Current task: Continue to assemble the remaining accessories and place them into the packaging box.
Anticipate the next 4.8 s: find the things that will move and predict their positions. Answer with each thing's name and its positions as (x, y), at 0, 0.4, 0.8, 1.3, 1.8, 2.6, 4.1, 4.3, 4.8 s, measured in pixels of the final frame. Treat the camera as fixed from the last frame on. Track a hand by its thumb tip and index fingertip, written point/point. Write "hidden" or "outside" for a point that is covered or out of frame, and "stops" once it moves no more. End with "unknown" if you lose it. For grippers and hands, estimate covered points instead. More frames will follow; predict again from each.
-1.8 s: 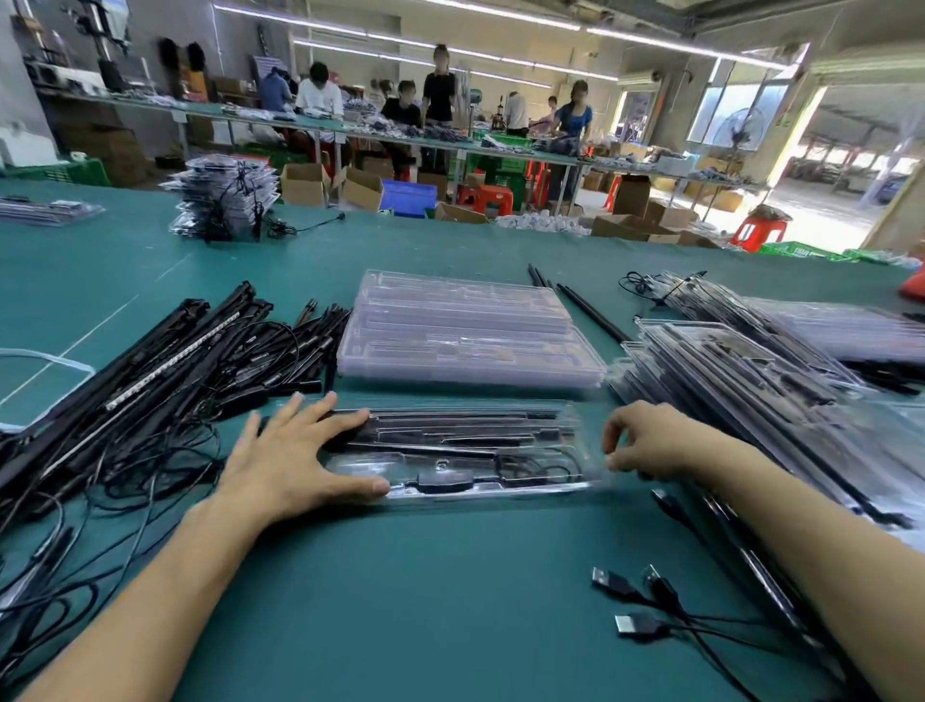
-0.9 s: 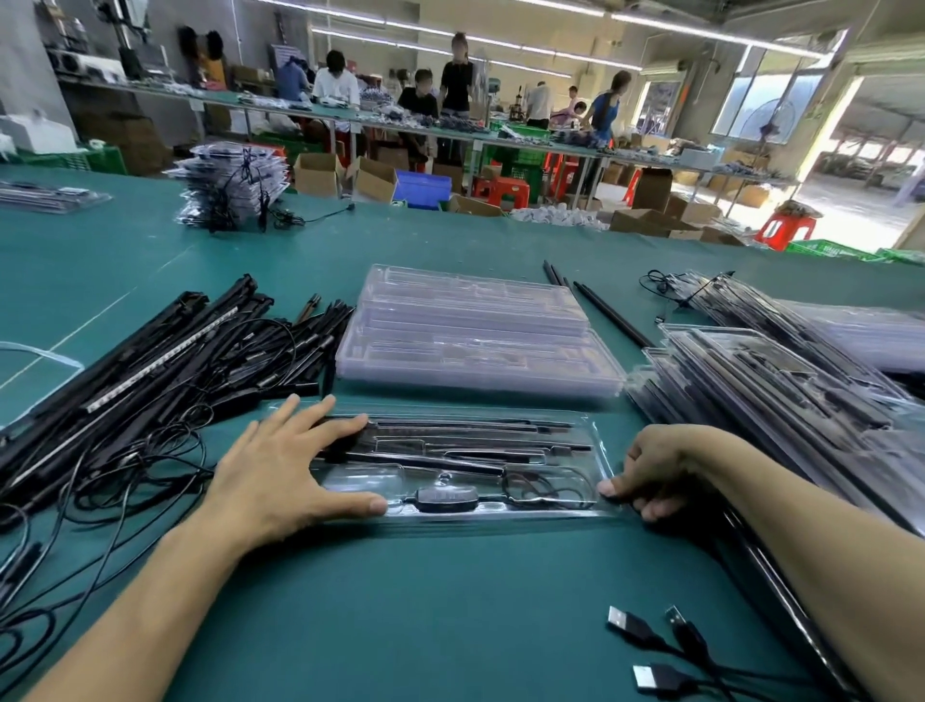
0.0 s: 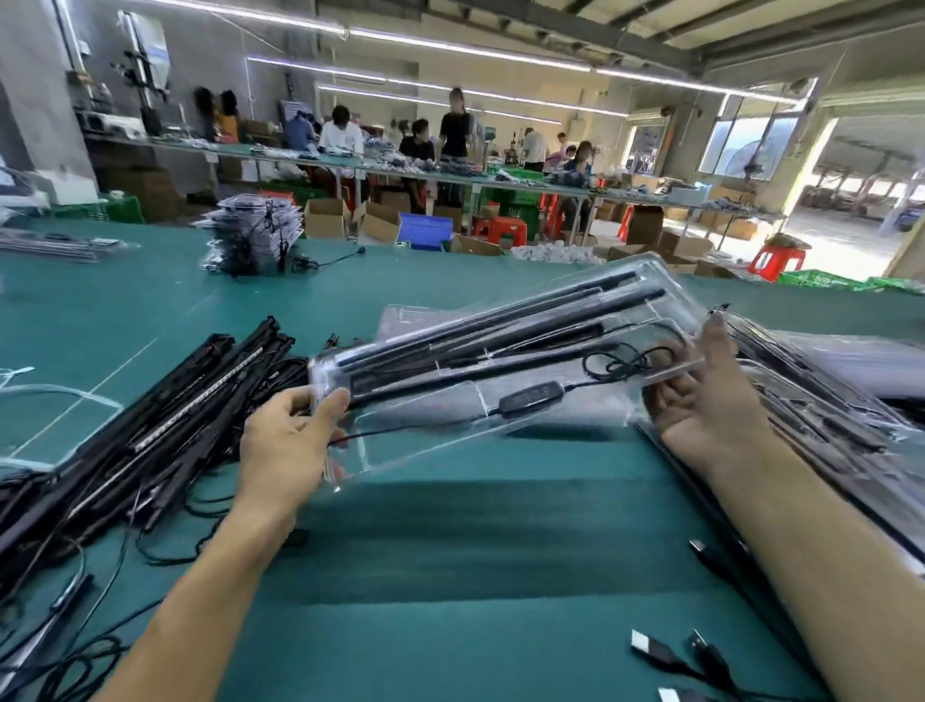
clear blister pack filled with black lamp parts: (506, 369) (560, 348) (730, 258) (585, 334) (465, 360) (546, 422) (814, 415) (793, 411) (804, 410)
left hand: (341, 388)/(337, 395) (468, 340)/(438, 346) (478, 534)/(460, 495) (509, 364)/(511, 380) (490, 412)/(480, 434) (472, 421)/(494, 467) (439, 477)/(442, 487) stops
right hand: (704, 308)/(664, 335) (482, 409)/(511, 378) (682, 324)/(675, 329) (657, 369)/(629, 391) (523, 451)/(507, 531) (578, 513)/(530, 517) (799, 460)/(767, 449) (725, 430)/(707, 443) (774, 406)/(714, 396)

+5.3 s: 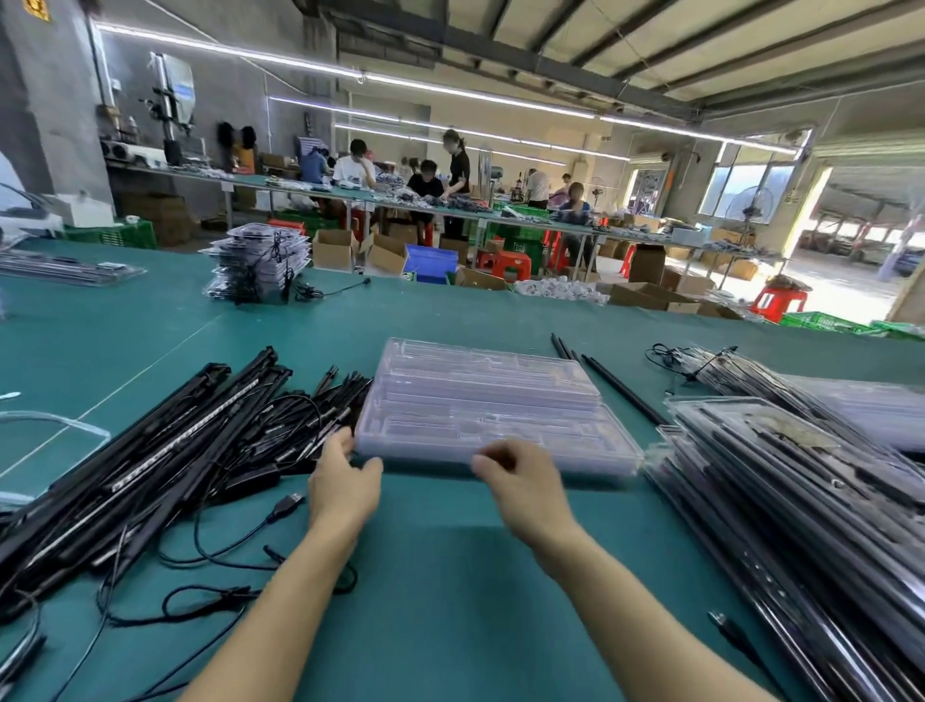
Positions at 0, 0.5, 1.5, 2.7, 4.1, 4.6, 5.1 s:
empty clear plastic clamshell tray: hidden hidden (502, 428) (503, 410) (521, 275) (530, 447) (495, 512)
left hand: (370, 453)/(353, 422) (352, 455)/(364, 435) (376, 463)/(374, 449) (359, 468)/(377, 446) (469, 441)/(435, 402) (421, 488)/(391, 503) (381, 451)/(368, 435)
right hand: (475, 460)/(470, 464) (353, 436)/(370, 439) (356, 447)/(381, 447) (425, 326)/(420, 339) (524, 270)/(507, 261) (454, 451)/(429, 420) (405, 633)/(416, 570)

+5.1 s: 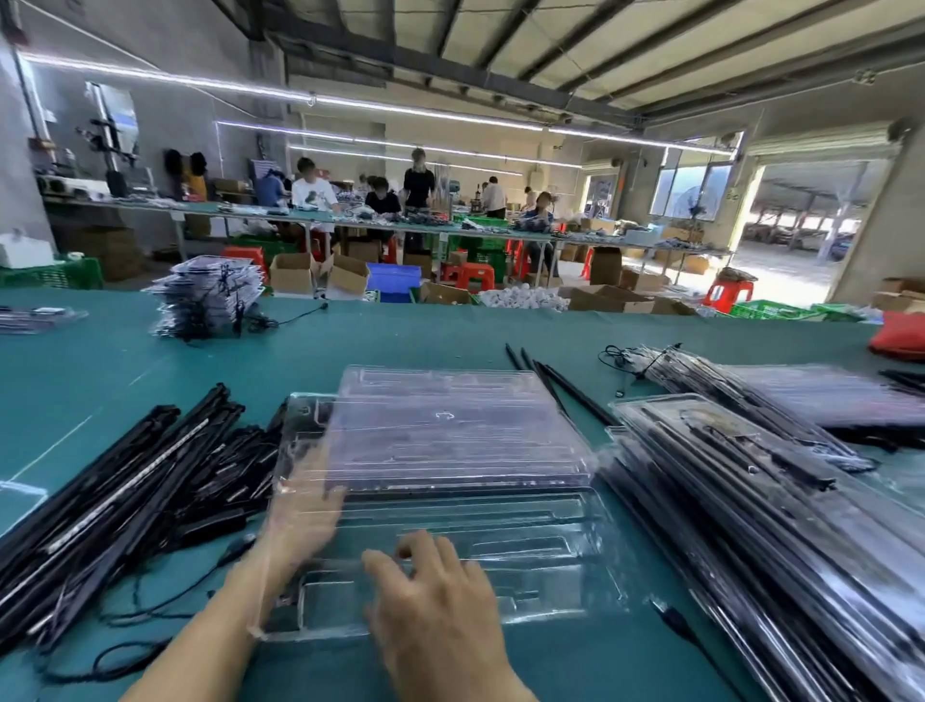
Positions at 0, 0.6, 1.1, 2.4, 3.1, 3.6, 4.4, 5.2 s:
empty clear plastic clamshell tray: (448, 528) (478, 544) (460, 561) (465, 548) (468, 552) (462, 549) (460, 554) (456, 561)
black straight pole: hidden hidden hidden hidden hidden (551, 394) (601, 438) (438, 480)
left hand: (332, 480)/(321, 465) (412, 518)/(403, 463) (426, 560)/(391, 468) (423, 541)/(374, 507) (423, 538)/(377, 507) (418, 536)/(378, 505) (415, 542)/(375, 514) (396, 535)/(361, 522)
right hand: (355, 660)/(364, 596) (365, 653)/(365, 648) (487, 432)/(473, 439) (548, 410)/(566, 412) (565, 408)/(576, 408) (581, 425)/(583, 426) (587, 435)/(592, 435) (304, 517)/(328, 497)

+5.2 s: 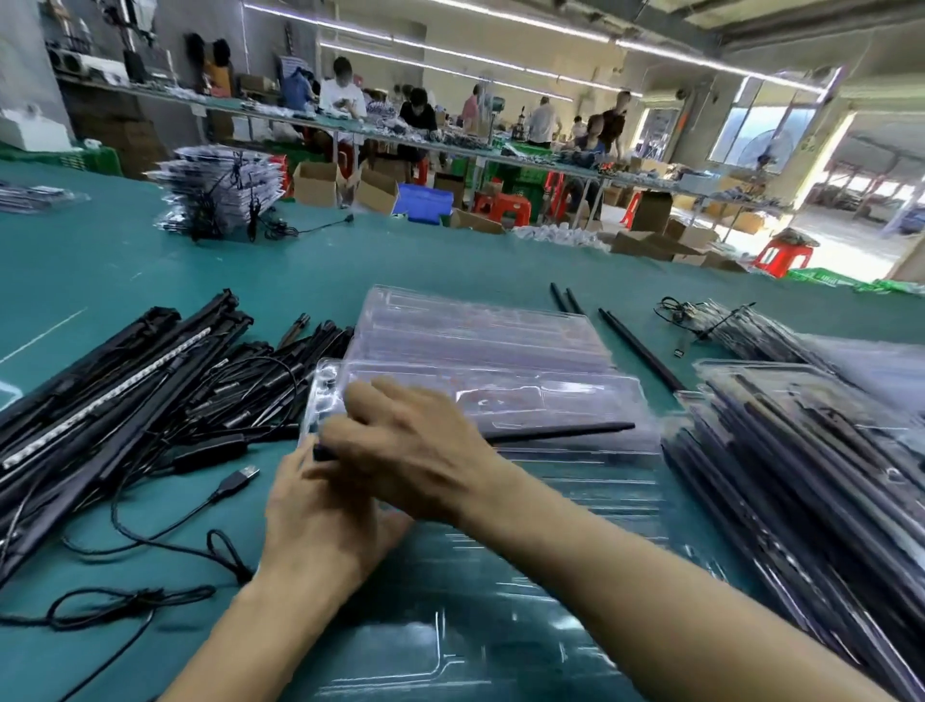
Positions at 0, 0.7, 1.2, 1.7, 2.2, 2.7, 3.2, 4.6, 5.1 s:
empty clear plastic clamshell tray: (491, 528) (483, 535) (488, 529) (489, 551) stops
black straight pole: (484, 437) (524, 532) (498, 529) (512, 552) (518, 549) (514, 543) (510, 541) (489, 551) (489, 551)
short black pointed stake: hidden hidden hidden hidden hidden hidden hidden (534, 554) (562, 618)
left hand: (424, 492)/(382, 470) (294, 442)/(308, 426) (301, 447)/(308, 430) (337, 462)/(323, 429) (240, 438)/(253, 420) (260, 412)/(271, 400) (247, 413)/(262, 399) (478, 592)/(462, 506) (490, 632)/(463, 498)
right hand: (314, 465)/(346, 442) (392, 516)/(379, 485) (347, 500)/(325, 491) (376, 545)/(347, 499) (390, 548)/(379, 506) (390, 552)/(373, 507) (389, 544)/(362, 523) (553, 536)/(540, 533) (579, 603)/(558, 598)

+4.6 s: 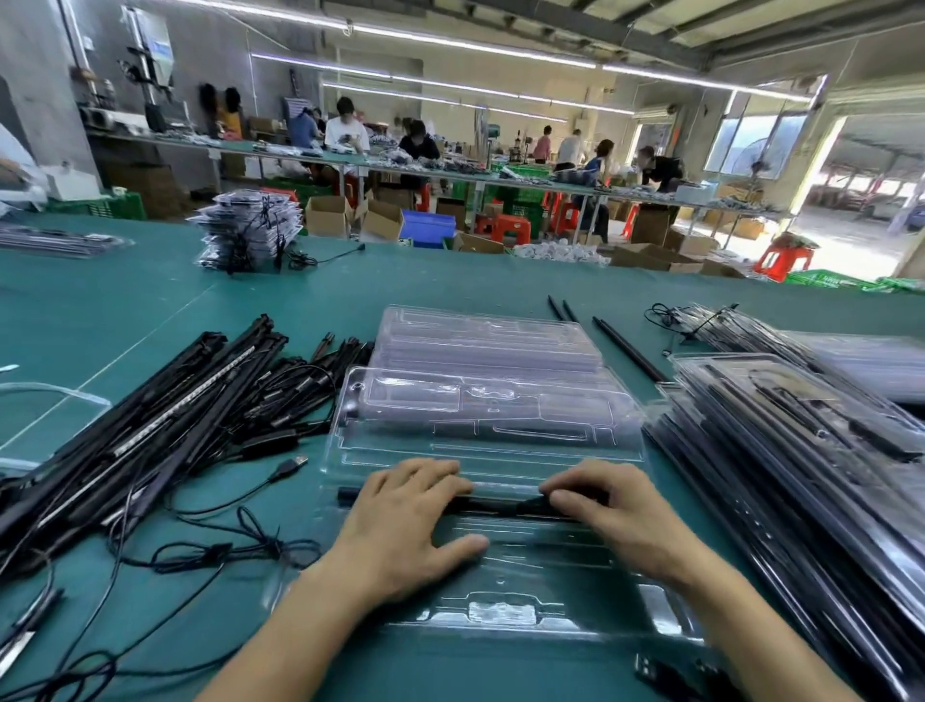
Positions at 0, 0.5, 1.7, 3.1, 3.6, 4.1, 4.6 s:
short black pointed stake: (532, 505) (558, 558) (539, 549) (539, 558) (541, 553) (609, 561) (609, 561)
black folding LED lamp with USB cable: hidden hidden (164, 424) (205, 362) (500, 399) (517, 442) (534, 461)
second black folding LED lamp with cable: hidden hidden hidden (198, 359) (437, 422) (452, 452) (302, 422)
left hand: (489, 539)/(474, 479) (500, 564)/(474, 472) (228, 427)/(216, 388) (249, 353)/(199, 350) (485, 417)/(454, 397) (497, 493)/(494, 439) (359, 361)/(331, 383)
right hand: (548, 495)/(537, 491) (573, 548)/(555, 547) (539, 554)/(516, 554) (533, 555)/(515, 563) (533, 556)/(513, 548) (544, 407)/(537, 405) (566, 404)/(556, 418)

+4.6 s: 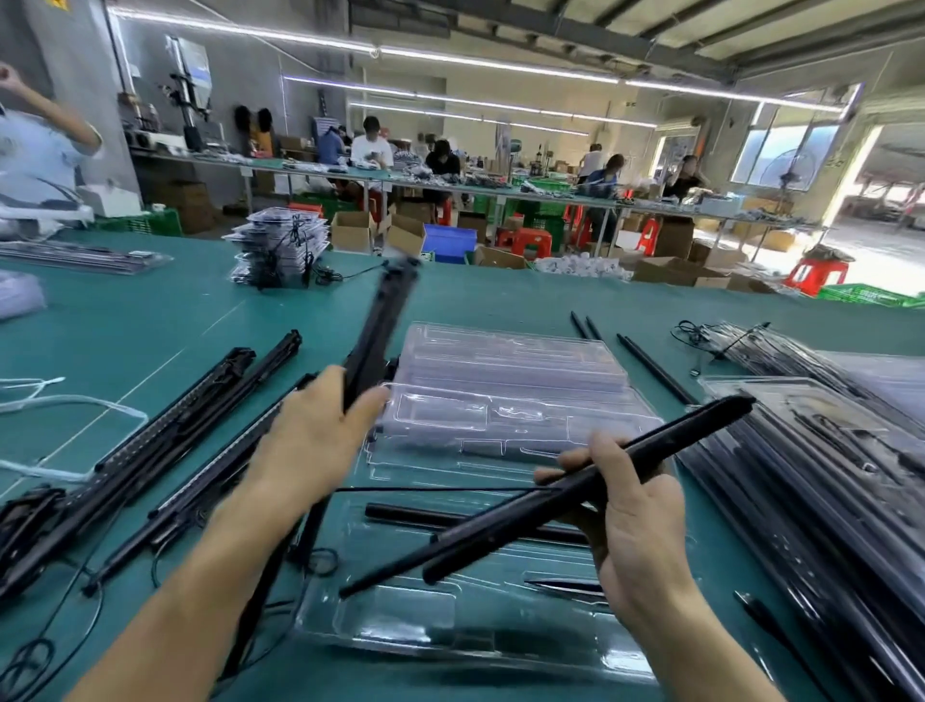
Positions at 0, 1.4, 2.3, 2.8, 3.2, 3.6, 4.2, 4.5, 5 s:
black folding LED lamp with USB cable: (564, 492) (643, 529) (529, 554) (444, 597) (501, 589) (534, 606) (529, 589) (447, 577) (403, 553)
second black folding LED lamp with cable: (330, 441) (213, 432) stops
left hand: (387, 383)/(358, 404) (458, 565)/(442, 596) (486, 441)/(485, 450) (463, 455)/(417, 443) (375, 567)/(348, 591) (312, 485)/(264, 536) (357, 510)/(333, 521) (390, 462)/(365, 471) (358, 407)/(362, 416)
right hand: (595, 433)/(585, 447) (685, 434)/(666, 435) (459, 519)/(449, 490) (372, 583)/(392, 540) (476, 490)/(483, 492) (482, 530)/(480, 524) (506, 491)/(493, 472) (383, 516)/(379, 494) (368, 460)/(379, 461)

